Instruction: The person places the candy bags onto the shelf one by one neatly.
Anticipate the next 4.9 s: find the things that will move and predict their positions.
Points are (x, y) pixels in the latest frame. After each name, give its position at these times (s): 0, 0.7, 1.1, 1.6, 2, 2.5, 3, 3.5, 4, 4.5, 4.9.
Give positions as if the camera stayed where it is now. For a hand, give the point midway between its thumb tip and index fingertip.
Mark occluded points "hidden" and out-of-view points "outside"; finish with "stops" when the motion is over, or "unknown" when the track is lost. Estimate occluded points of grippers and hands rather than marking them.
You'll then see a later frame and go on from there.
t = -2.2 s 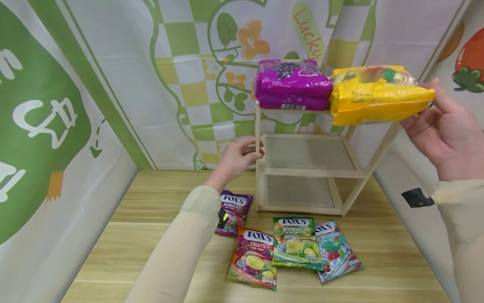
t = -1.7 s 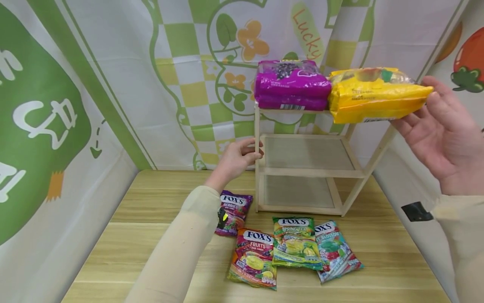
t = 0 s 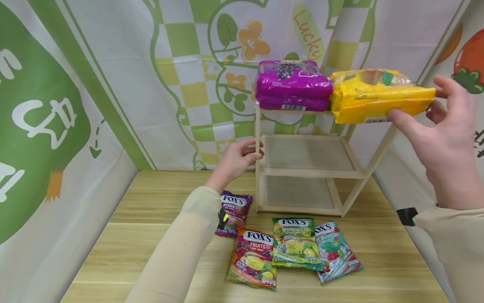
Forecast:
yellow mango candy bag: (378, 96) (377, 98) (375, 98) (374, 99) (375, 99) (374, 98) (372, 96) (371, 94) (371, 92) stops
right hand: (402, 97) (393, 97) (382, 98) (370, 106) (368, 107) (366, 105) (363, 102) (364, 98) (362, 93) (361, 91) (360, 89)

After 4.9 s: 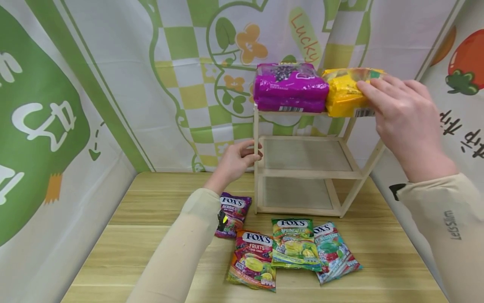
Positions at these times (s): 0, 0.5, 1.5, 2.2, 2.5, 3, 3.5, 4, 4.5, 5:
left hand: (255, 151) (255, 151) (254, 151) (255, 151) (255, 151) (254, 151) (255, 151) (254, 151) (254, 150) (245, 156)
right hand: (356, 91) (354, 91) (358, 89) (394, 104) (381, 118) (367, 148) (363, 152) stops

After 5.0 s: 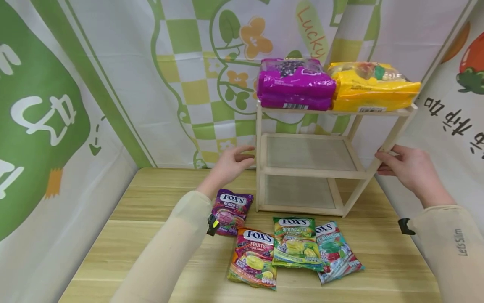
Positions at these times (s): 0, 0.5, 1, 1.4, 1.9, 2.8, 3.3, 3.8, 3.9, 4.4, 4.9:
left hand: (248, 153) (226, 175) (212, 196) (210, 200) (210, 204) (212, 207) (213, 208) (214, 204) (214, 202) stops

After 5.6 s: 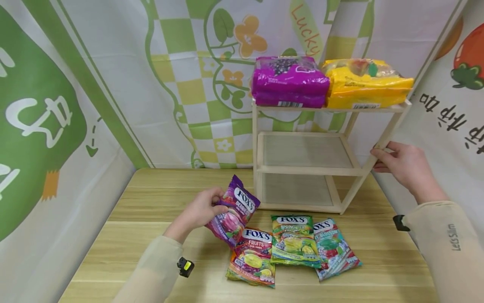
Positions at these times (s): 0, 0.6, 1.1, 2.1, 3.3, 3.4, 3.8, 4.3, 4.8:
purple Fox's Berries candy bag: (233, 211) (240, 214) (246, 215) (253, 212) (264, 200) (266, 198) (269, 194) (272, 188) (274, 186)
left hand: (222, 203) (229, 206) (233, 207) (239, 206) (248, 195) (249, 194) (251, 190) (254, 185) (256, 183)

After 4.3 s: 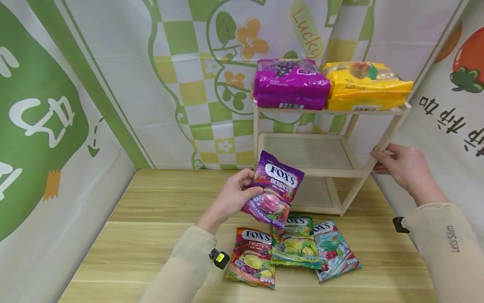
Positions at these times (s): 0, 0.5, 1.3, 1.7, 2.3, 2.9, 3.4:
purple Fox's Berries candy bag: (273, 189) (274, 187) (276, 188) (278, 187) (279, 185) (281, 180) (282, 175)
left hand: (255, 186) (257, 184) (256, 183) (256, 182) (258, 179) (259, 175) (256, 168)

